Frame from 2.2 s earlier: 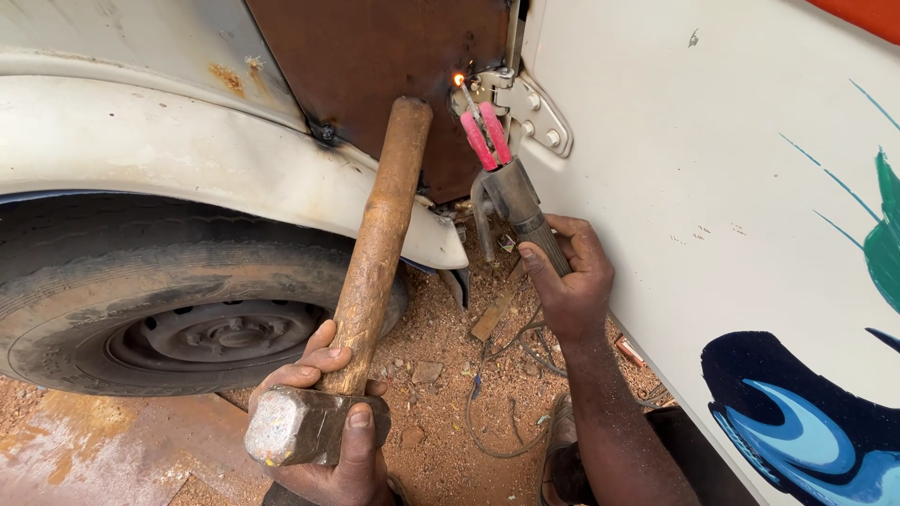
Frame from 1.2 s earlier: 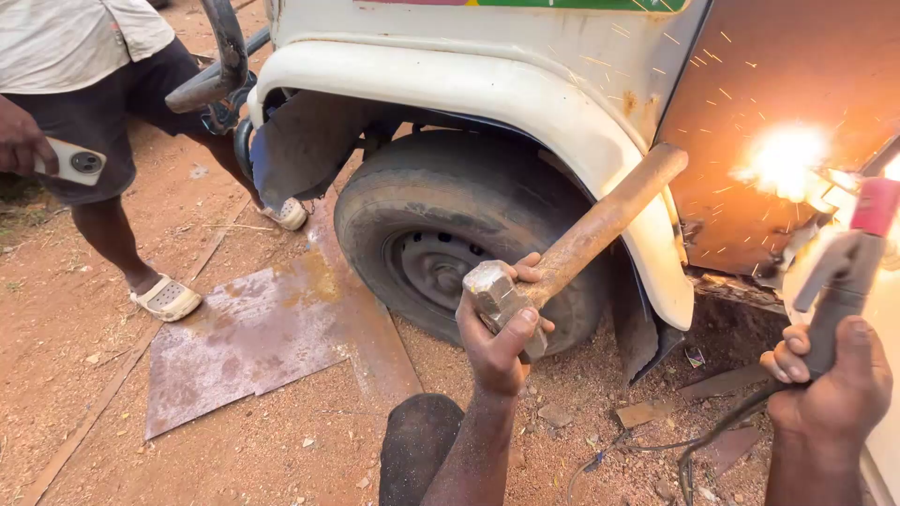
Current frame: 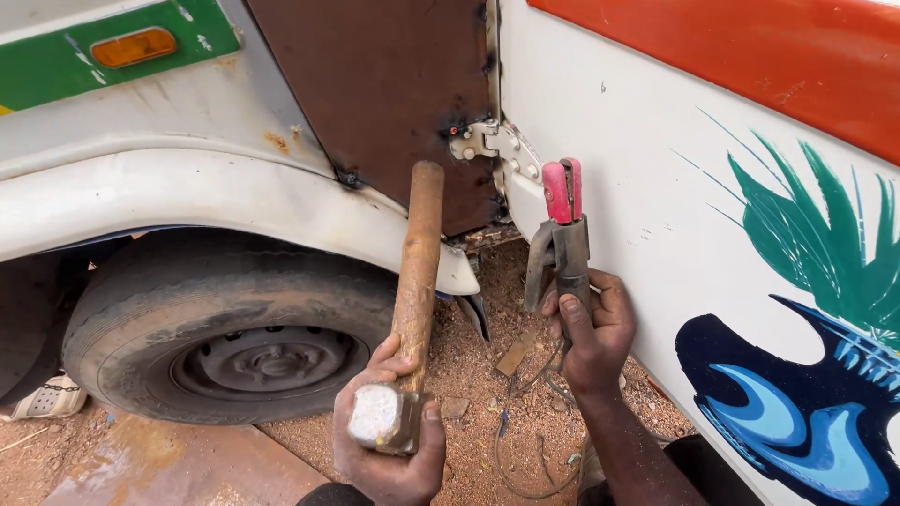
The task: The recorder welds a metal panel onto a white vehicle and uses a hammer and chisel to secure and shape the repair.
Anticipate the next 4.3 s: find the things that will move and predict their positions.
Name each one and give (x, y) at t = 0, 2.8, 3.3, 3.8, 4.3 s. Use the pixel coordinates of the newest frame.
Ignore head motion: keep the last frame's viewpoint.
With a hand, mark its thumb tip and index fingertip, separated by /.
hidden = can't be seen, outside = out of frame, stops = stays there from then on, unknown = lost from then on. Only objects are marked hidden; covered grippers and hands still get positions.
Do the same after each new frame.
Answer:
sledgehammer with wooden handle: (411, 330) (342, 340) (421, 322) (559, 427) (500, 426)
red and black welding electrode holder: (568, 250) (473, 404) (500, 435) hidden hidden
blue steel chisel: hidden hidden hidden outside (520, 457)
white vehicle door with painted vase: (717, 197) (717, 197) outside (870, 154) (870, 154)
left hand: (428, 395)/(387, 368) (362, 426)/(310, 396) (424, 394)/(407, 360) (528, 458)/(524, 411) (502, 469)/(515, 421)
right hand: (568, 294)/(572, 276) (491, 384)/(497, 380) outside outside (548, 477)/(538, 436)

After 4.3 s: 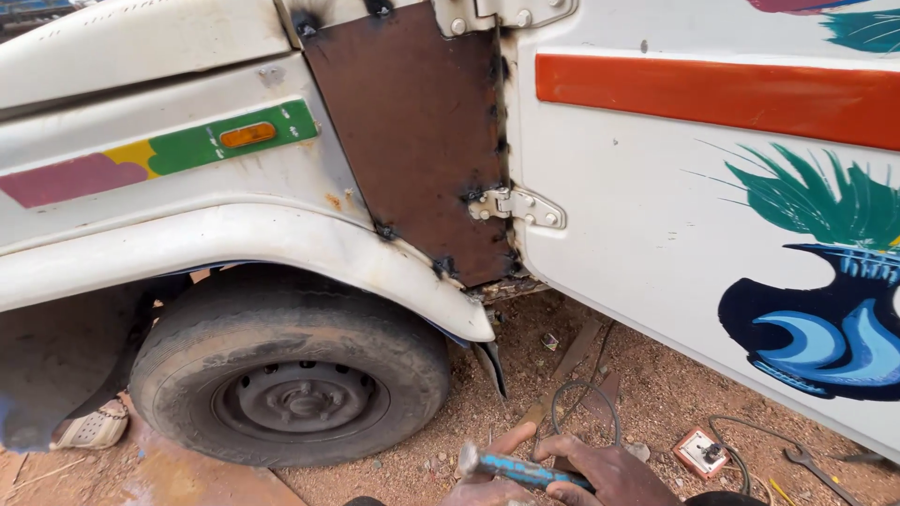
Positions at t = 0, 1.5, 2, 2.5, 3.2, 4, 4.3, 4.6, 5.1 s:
sledgehammer with wooden handle: (506, 444) hidden hidden (548, 395) (647, 249) (631, 402) (569, 276) (608, 327) (624, 327)
blue steel chisel: (526, 471) (516, 175) (537, 114) (543, 106) (556, 88) (518, 99) (519, 96) (504, 96) (444, 13)
left hand: (510, 482)/(520, 441) (524, 217)/(510, 219) (557, 170)/(569, 146) (566, 144)/(556, 139) (584, 123)/(579, 113) (559, 154)/(540, 119) (562, 162)/(545, 127) (536, 148)/(531, 118) (466, 36)/(458, 65)

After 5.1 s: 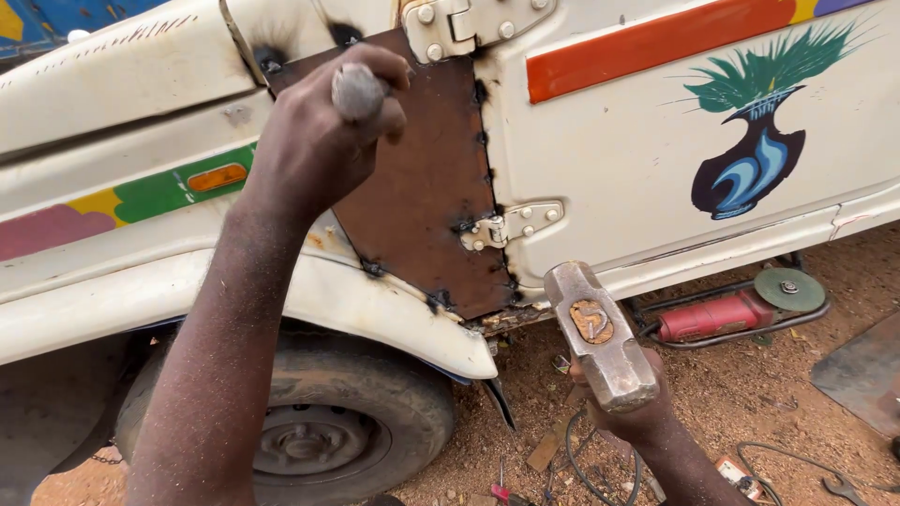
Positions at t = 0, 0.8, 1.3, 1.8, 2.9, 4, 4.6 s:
sledgehammer with wooden handle: (599, 344) (436, 285) (407, 332) (405, 390) (437, 318) (417, 421) (491, 359)
blue steel chisel: (360, 90) (415, 112) (403, 110) (402, 107) (389, 89) (405, 155) (431, 161)
left hand: (385, 106)/(383, 133) (411, 167)/(422, 143) (400, 135)/(408, 131) (400, 123)/(416, 116) (387, 104)/(391, 112) (409, 161)/(412, 173) (433, 169)/(436, 186)
right hand: (571, 376)/(567, 367) (415, 361)/(451, 306) (399, 361)/(436, 298) (400, 432)/(430, 356) (417, 353)/(453, 300) (408, 436)/(439, 355) (478, 367)/(497, 340)

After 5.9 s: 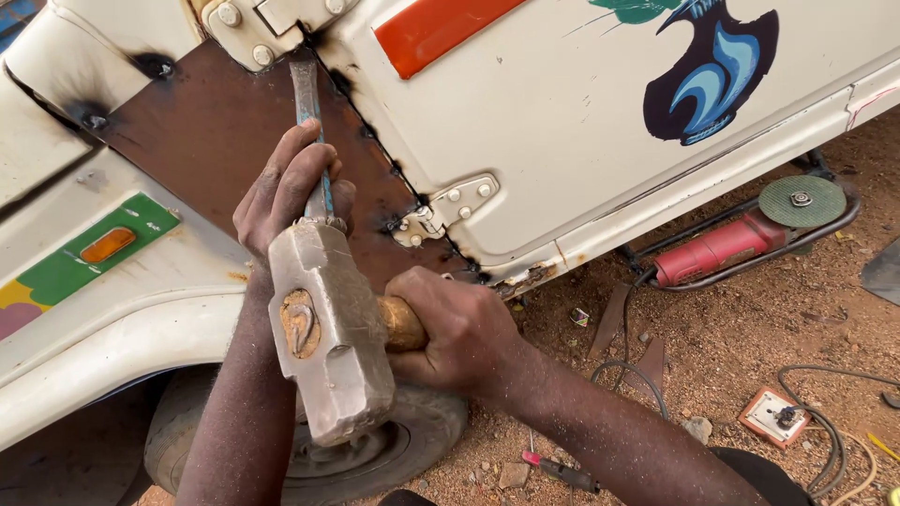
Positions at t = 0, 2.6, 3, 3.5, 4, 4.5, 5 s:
sledgehammer with wooden handle: (373, 326) hidden outside (550, 481) (478, 389) (301, 377) (291, 441)
red and black welding electrode holder: (562, 471) hidden (588, 450) (598, 435) (643, 414) (708, 362) (654, 344)
blue steel chisel: (312, 141) hidden (490, 468) stops
right hand: (367, 366)/(398, 317) (530, 385)/(550, 364) (570, 464)/(600, 448) (606, 445)/(656, 470) (686, 444)/(677, 458) (764, 395)/(700, 398) (806, 497)/(637, 395)

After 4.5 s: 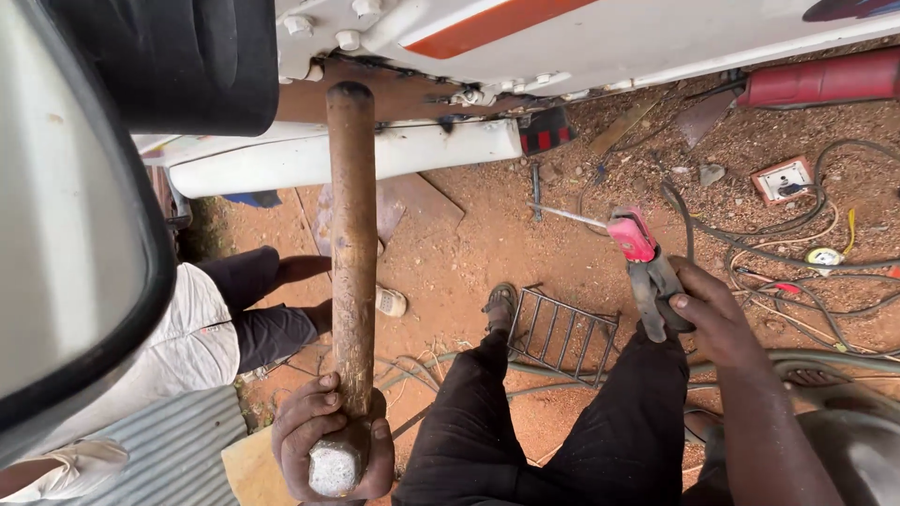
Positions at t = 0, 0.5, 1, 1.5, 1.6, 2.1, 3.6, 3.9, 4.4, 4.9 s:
red and black welding electrode holder: (650, 274) (560, 298) (567, 297) (491, 243) (478, 238) (465, 222) (468, 244) (502, 252) (469, 236) (445, 231)
left hand: (379, 412)/(338, 419) (400, 431)/(348, 443) (397, 421)/(348, 426) (399, 438)/(348, 441) (403, 439)/(351, 441) (396, 443)/(352, 444) (388, 438)/(346, 441) (389, 438)/(344, 441) (391, 442)/(347, 433) (393, 443)/(359, 435)
right hand: (677, 300)/(657, 269) (570, 385)/(564, 292) (569, 380)/(566, 293) (471, 349)/(520, 223) (457, 343)/(511, 213) (443, 329)/(495, 196) (456, 347)/(508, 218) (484, 350)/(531, 233) (451, 343)/(499, 214) (433, 334)/(481, 208)

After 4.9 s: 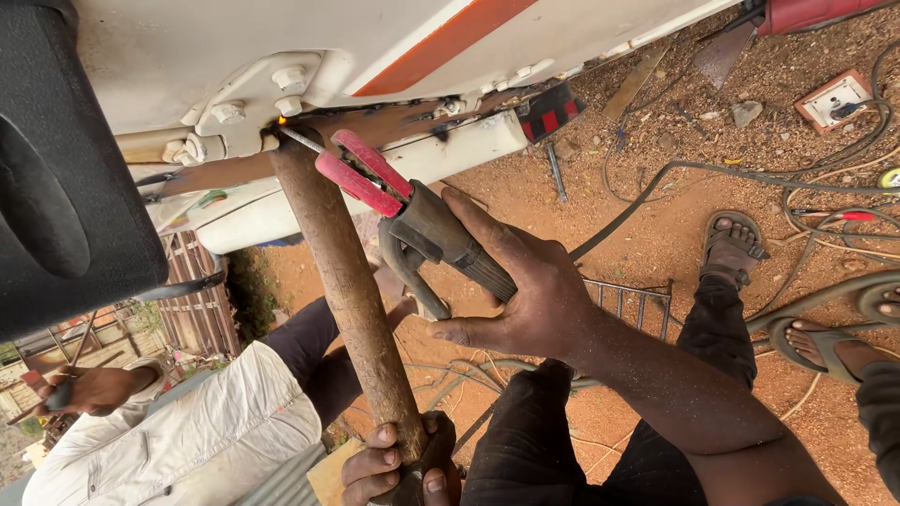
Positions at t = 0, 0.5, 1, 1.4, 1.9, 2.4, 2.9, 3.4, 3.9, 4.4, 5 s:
sledgehammer with wooden handle: (361, 320) (365, 326) (373, 313) (383, 280) (330, 318) (312, 320) (330, 313) (356, 296) stops
red and black welding electrode holder: (425, 225) (448, 240) (643, 244) (661, 244) (624, 283) (549, 303) (431, 266) (403, 262) (391, 253) (382, 251) (384, 266)
left hand: (436, 447)/(400, 444) (437, 452)/(397, 452) (448, 424)/(395, 432) (440, 392)/(395, 388) (369, 432)/(344, 424) (328, 424)/(317, 410) (322, 417)/(310, 407) (346, 408)/(331, 401) (353, 406)/(336, 399) stops
right hand: (437, 335)/(457, 192) (448, 346)/(472, 198) (617, 314)/(664, 235) (628, 309)/(685, 237) (612, 345)/(649, 288) (549, 359)/(562, 310) (456, 306)/(441, 270) (423, 298)/(413, 276) (413, 295)/(402, 269) (407, 292)/(391, 269) (406, 299)/(392, 279)

